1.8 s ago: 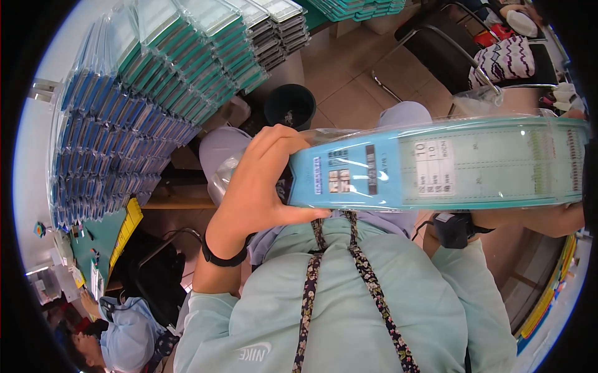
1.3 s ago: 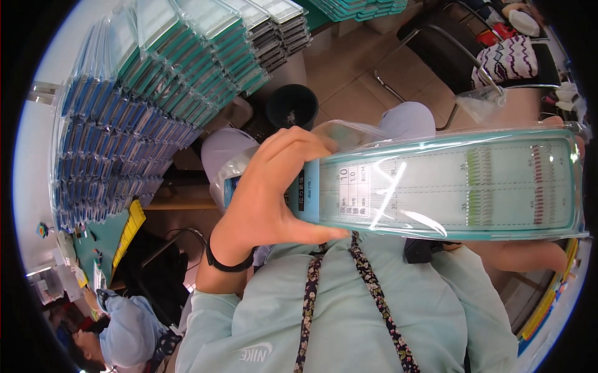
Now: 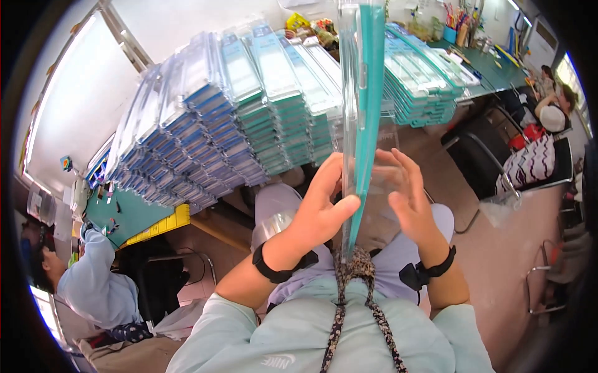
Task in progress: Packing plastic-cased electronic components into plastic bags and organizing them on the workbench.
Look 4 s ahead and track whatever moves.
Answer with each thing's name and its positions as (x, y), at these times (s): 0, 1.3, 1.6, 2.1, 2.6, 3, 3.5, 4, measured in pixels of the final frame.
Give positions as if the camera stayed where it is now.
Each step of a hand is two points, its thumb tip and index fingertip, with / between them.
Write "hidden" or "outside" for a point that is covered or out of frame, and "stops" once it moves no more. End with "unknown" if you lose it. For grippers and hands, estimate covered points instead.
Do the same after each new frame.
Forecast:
teal plastic case with clear lid: (363, 126) (346, 150) (382, 166) (427, 190) (440, 217) (458, 242) (451, 253) (451, 273)
clear plastic sleeve bag: (360, 140) (346, 150) (385, 165) (426, 181) (440, 201) (460, 225) (454, 230) (453, 253)
left hand: (355, 198)/(360, 159) (363, 189)/(357, 166) (391, 214)/(387, 185) (424, 230)/(425, 201) (439, 182)/(440, 168) (460, 190)/(459, 128) (438, 165)/outside (437, 165)/(482, 125)
right hand: (392, 194)/(394, 150) (387, 253)/(387, 230) (435, 214)/(430, 200) (416, 258)/(416, 218) (421, 274)/(419, 249) (477, 195)/(450, 175) (480, 145)/(436, 165) (516, 187)/(467, 149)

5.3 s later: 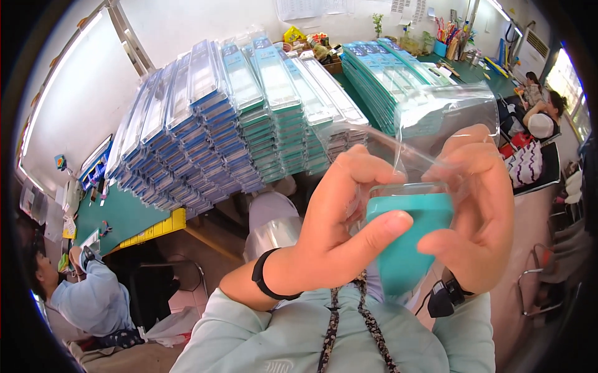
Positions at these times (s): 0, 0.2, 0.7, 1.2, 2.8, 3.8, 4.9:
teal plastic case with clear lid: (407, 238) (410, 238) (407, 244) (410, 242) (394, 223) (408, 222) (496, 213)
clear plastic sleeve bag: (411, 224) (412, 225) (409, 234) (411, 234) (394, 220) (408, 218) (496, 213)
left hand: (407, 226)/(399, 177) (412, 222)/(398, 162) (403, 238)/(399, 182) (394, 232)/(406, 203) (365, 230)/(360, 249) (356, 214)/(366, 198) (319, 157)/(310, 154)
right hand: (413, 255)/(440, 171) (419, 246)/(431, 163) (418, 240)/(437, 161) (441, 250)/(446, 208) (449, 219)/(438, 212) (439, 209)/(445, 216) (507, 224)/(504, 197)

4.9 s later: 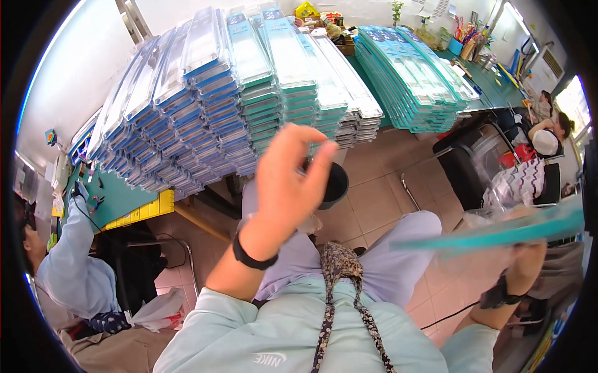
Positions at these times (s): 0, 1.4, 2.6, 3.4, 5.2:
teal plastic case with clear lid: (505, 233) (311, 64) (316, 64) stops
clear plastic sleeve bag: (505, 233) (311, 64) (316, 64) stops
clear plastic sleeve bag: hidden hidden hidden (379, 200) (353, 215)
left hand: (330, 150)/(320, 146) (301, 100)/(285, 77) (349, 152)/(349, 146) (390, 208)/(395, 203) (356, 216)/(358, 214)
right hand: (513, 245)/(513, 216) (331, 68)/(315, 59) (344, 110)/(349, 97) (390, 235)/(379, 227) (461, 108)/(461, 97)

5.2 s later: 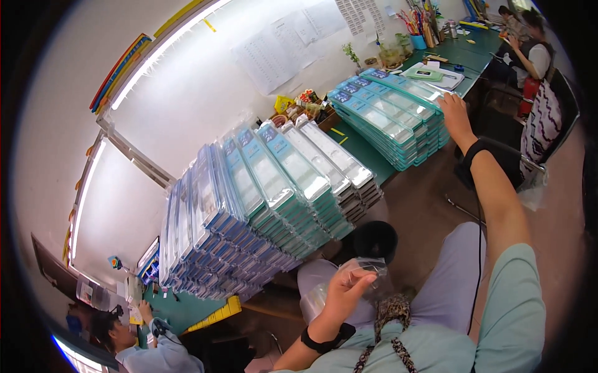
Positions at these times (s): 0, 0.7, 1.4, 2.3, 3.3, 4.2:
teal plastic case with clear lid: (411, 89) (544, 155) (498, 224) (479, 284) (417, 230) (402, 246)
clear plastic sleeve bag: (369, 278) (379, 255) (397, 268) (429, 280) (388, 246) (372, 256)
left hand: (372, 278)/(374, 275) (385, 251)/(385, 250) (419, 280)/(417, 273) (429, 302)/(432, 281) (401, 280)/(391, 253) (402, 274)/(380, 230)
right hand: (447, 109)/(440, 99) (512, 58)/(503, 44) (538, 164)/(530, 143) (479, 246)/(473, 219) (407, 255)/(371, 210) (390, 271)/(390, 215)

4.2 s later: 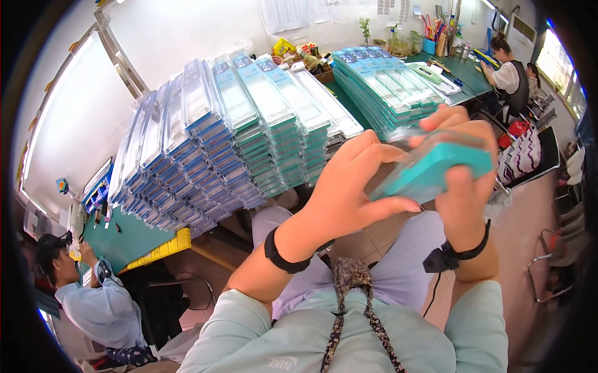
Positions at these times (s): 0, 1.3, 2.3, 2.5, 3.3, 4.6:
teal plastic case with clear lid: (430, 170) (434, 217) (419, 236) (410, 235) (424, 226) (413, 240)
clear plastic sleeve bag: (397, 177) (433, 201) (419, 221) (408, 220) (423, 213) (413, 237)
left hand: (405, 212)/(398, 160) (421, 249)/(423, 224) (406, 123)/(427, 105) (299, 34)/(287, 20) (407, 201)/(396, 173) (395, 241)/(407, 230)
right hand: (439, 176)/(440, 129) (443, 130)/(425, 142) (445, 125)/(423, 121) (440, 125)/(409, 120) (425, 170)/(442, 101) (450, 232)/(452, 230)

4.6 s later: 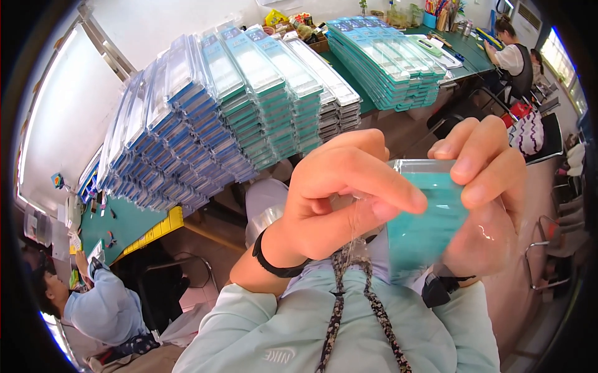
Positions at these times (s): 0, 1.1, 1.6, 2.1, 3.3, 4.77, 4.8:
teal plastic case with clear lid: (425, 219) (420, 193) (434, 207) (436, 208) (419, 193) (411, 201) (410, 201)
clear plastic sleeve bag: (425, 214) (420, 185) (433, 194) (440, 204) (419, 188) (410, 197) (410, 197)
left hand: (403, 219)/(418, 206) (402, 201)/(334, 83) (412, 184)/(420, 128) (406, 201)/(413, 172) (380, 195)/(380, 210) (371, 200)/(403, 162) (369, 199)/(404, 164)
right hand: (470, 212)/(471, 209) (455, 233)/(475, 154) (459, 192)/(457, 122) (455, 215)/(469, 176) (470, 191)/(463, 187) (458, 182)/(451, 174) (456, 183)/(449, 171)

